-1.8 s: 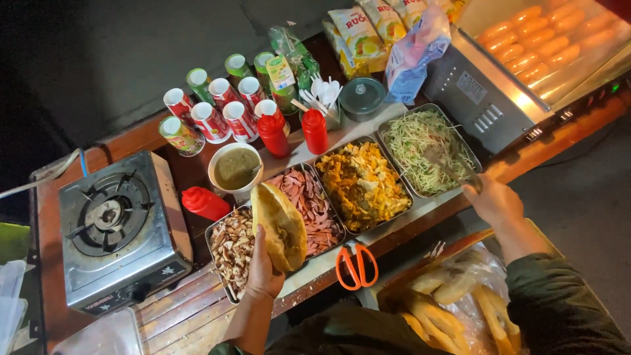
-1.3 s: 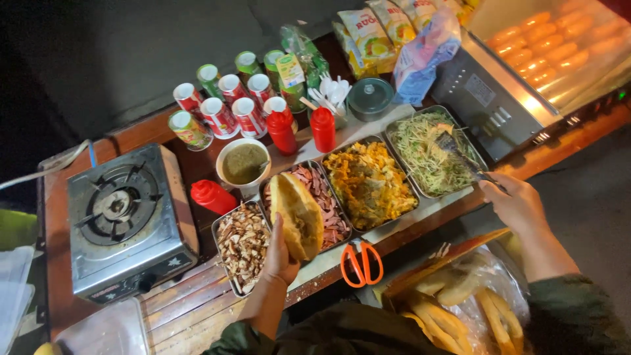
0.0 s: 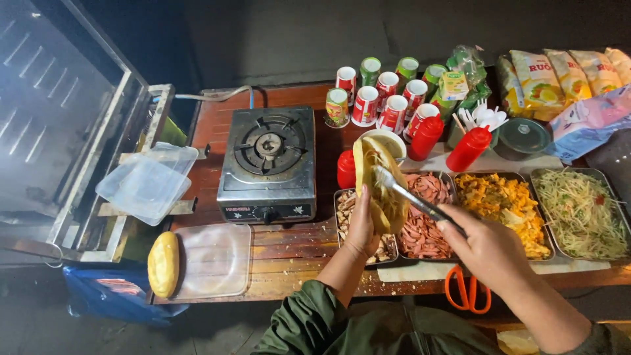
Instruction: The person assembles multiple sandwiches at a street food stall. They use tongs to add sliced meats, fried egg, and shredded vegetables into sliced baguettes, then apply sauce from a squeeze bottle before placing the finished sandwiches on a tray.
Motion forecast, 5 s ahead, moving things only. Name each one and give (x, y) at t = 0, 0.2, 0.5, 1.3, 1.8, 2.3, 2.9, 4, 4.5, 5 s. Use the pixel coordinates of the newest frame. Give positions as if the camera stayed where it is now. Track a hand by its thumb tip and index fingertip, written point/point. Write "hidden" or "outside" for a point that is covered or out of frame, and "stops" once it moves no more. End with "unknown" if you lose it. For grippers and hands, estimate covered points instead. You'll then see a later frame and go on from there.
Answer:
split baguette with meat and vegetables: (381, 185) (383, 189) (377, 190) (348, 217) (329, 232) (368, 206) (379, 212) (343, 234) (346, 240) (353, 243)
metal tongs with black grip: (418, 202) (417, 181) (408, 188) (445, 226) (442, 234) (442, 234) (442, 234) (442, 234) (447, 225) (441, 246)
red squeeze bottle: (469, 149) (469, 149) (469, 149) (469, 149) (472, 164) (498, 153) (464, 161) (478, 152) stops
left hand: (365, 184)/(379, 175) (372, 191)/(368, 172) (359, 189)/(356, 179) (333, 215)/(341, 204) (314, 237)/(323, 223) (346, 205)/(370, 200) (356, 206)/(382, 204) (329, 235)/(340, 226) (333, 234)/(345, 235) (341, 238)/(358, 241)
right hand: (446, 227)/(438, 207) (439, 206)/(434, 186) (428, 218)/(431, 194) (450, 201)/(448, 182) (481, 174)/(478, 161) (487, 181)/(479, 145) (435, 186)/(451, 155) (481, 145)/(492, 124) (457, 253)/(464, 235) (457, 259)/(458, 251)

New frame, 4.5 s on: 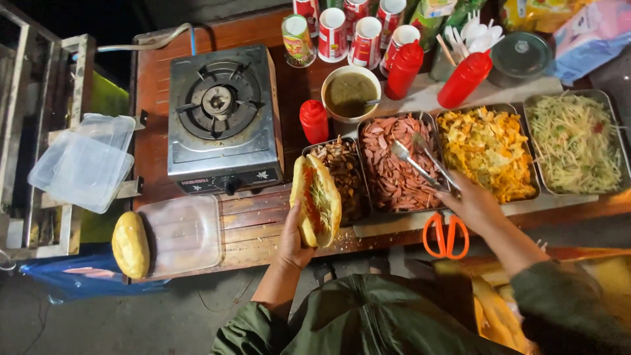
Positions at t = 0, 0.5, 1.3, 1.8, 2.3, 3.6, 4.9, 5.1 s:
split baguette with meat and vegetables: (317, 200) (325, 202) (337, 192) (332, 196) (322, 195) (310, 201) (297, 183) (291, 186)
metal tongs with black grip: (429, 168) (422, 191) (385, 188) (386, 189) (439, 192) (397, 182) (353, 223) (339, 223)
left hand: (299, 196)/(316, 194) (310, 200)/(331, 197) (319, 188)/(325, 177) (318, 194)/(323, 176) (308, 194)/(322, 184) (294, 196)/(309, 190) (280, 188)/(302, 177) (272, 191)/(297, 184)
right hand: (438, 199)/(447, 178) (437, 207)/(439, 197) (396, 220)/(398, 201) (402, 223)/(401, 202) (454, 214)/(457, 204) (403, 205)/(412, 192) (370, 252)/(374, 229) (351, 248)/(353, 227)

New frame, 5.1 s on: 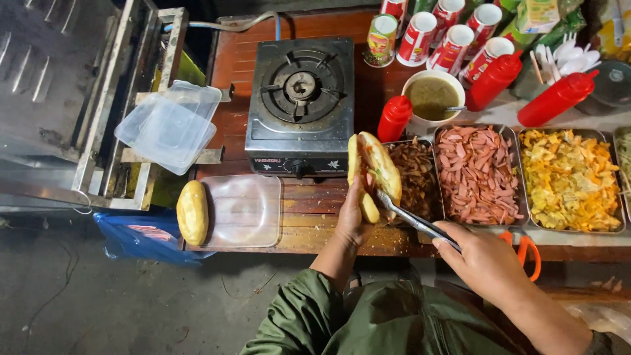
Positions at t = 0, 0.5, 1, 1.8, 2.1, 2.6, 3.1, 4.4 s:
split baguette with meat and vegetables: (374, 175) (359, 172) (346, 185) (353, 208) (372, 200) (357, 205) (365, 201) (350, 205)
metal tongs with black grip: (416, 219) (410, 224) (439, 203) (450, 182) (418, 188) (450, 180) (446, 183) (427, 186)
left hand: (358, 176)/(377, 174) (341, 174)/(363, 168) (334, 183)/(352, 181) (341, 205)/(356, 201) (358, 198)/(370, 193) (345, 202)/(359, 199) (351, 198)/(364, 193) (336, 203)/(349, 197)
right hand: (439, 243)/(437, 224) (434, 245)/(429, 232) (471, 233)/(464, 211) (469, 204)/(465, 190) (434, 208)/(432, 193) (467, 197)/(466, 175) (481, 209)/(468, 197) (443, 201)/(445, 188)

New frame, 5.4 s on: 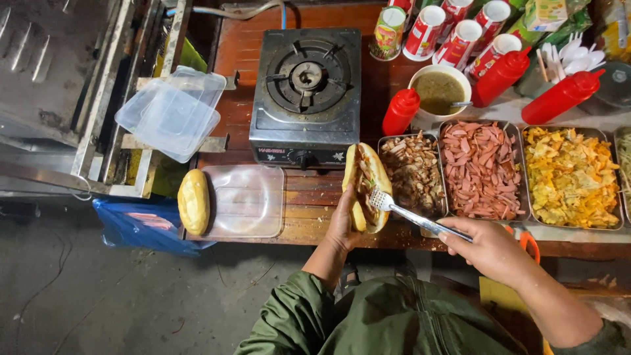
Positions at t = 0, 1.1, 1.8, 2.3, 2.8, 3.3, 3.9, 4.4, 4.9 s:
split baguette with meat and vegetables: (368, 187) (344, 198) (351, 197) (354, 196) (352, 195) (350, 193) (359, 189) (358, 179) (360, 182)
metal tongs with black grip: (419, 219) (460, 181) (452, 182) (439, 198) (457, 187) (419, 188) (446, 178) (428, 206) (485, 173)
left hand: (352, 186)/(371, 182) (329, 195)/(345, 189) (336, 195)/(350, 189) (340, 193)/(355, 189) (338, 192)/(351, 188) (334, 187)/(351, 187) (343, 186)/(361, 185) (340, 178)/(360, 173) (333, 178)/(365, 172)
right hand: (444, 235)/(435, 227) (476, 198)/(477, 189) (470, 194)/(465, 188) (461, 220)/(460, 195) (478, 206)/(481, 187) (439, 211)/(444, 197) (472, 200)/(468, 182) (459, 232)/(449, 213) (493, 207)/(500, 189)

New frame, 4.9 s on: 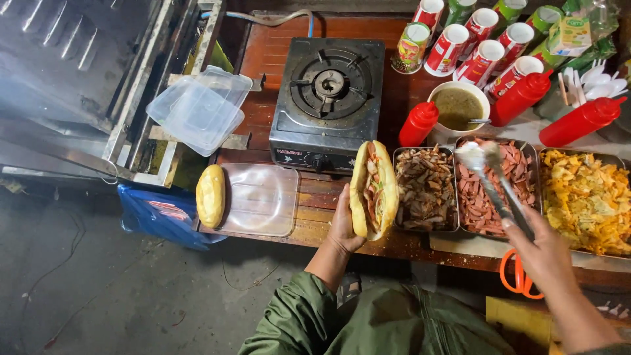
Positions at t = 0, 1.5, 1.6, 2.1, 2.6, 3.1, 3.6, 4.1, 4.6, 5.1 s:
split baguette with meat and vegetables: (374, 190) (231, 179) (230, 179) (230, 182) (229, 185) stops
metal tongs with black grip: (500, 192) (493, 213) stops
split baguette: hidden hidden hidden outside outside (589, 218) (487, 178) (460, 183) (452, 191) (442, 172)
left hand: (348, 184)/(380, 181) (243, 196)/(221, 183) (246, 197)/(221, 189) (387, 155)/(385, 139) (543, 255)/(547, 240) (574, 231)/(567, 197) (484, 208)/(479, 198) (447, 201)/(447, 190) (426, 168)/(457, 180) (420, 156)/(439, 161)

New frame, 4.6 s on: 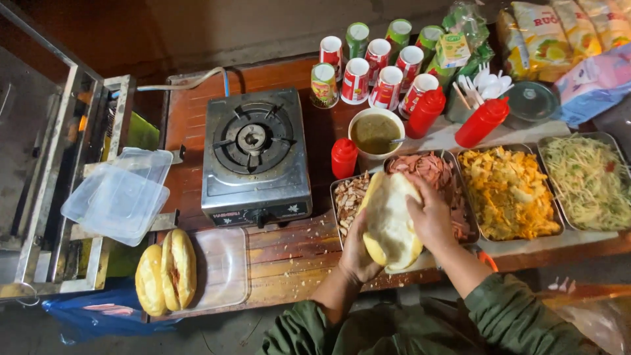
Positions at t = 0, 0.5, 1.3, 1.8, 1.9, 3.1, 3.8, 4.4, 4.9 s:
metal tongs with black grip: (442, 223) (442, 223) (442, 223) (442, 223) (442, 223) (481, 219) (551, 225) (510, 196) (496, 183)
split baguette: (392, 220) (381, 201) (383, 178) (386, 175) (387, 176) (373, 219) (450, 217) (439, 190) (414, 191)
metal spoon: (395, 141) (399, 138) (402, 126) (407, 140) (407, 136) (398, 138) (398, 138) (398, 138) hidden
left hand: (363, 204)/(395, 206) (356, 192)/(378, 189) (354, 164)/(378, 166) (355, 162)/(387, 165) (356, 165)/(386, 168) (350, 208)/(372, 203) (438, 200)/(452, 199) (420, 181)/(437, 179) (392, 183)/(413, 179)
right hand: (404, 199)/(406, 176) (402, 140)/(405, 136) (426, 120)/(422, 118) (430, 132)/(423, 130) (428, 127)/(422, 125) (488, 243)/(504, 227) (581, 255)/(577, 234) (550, 233)/(541, 202) (535, 228)/(524, 193)

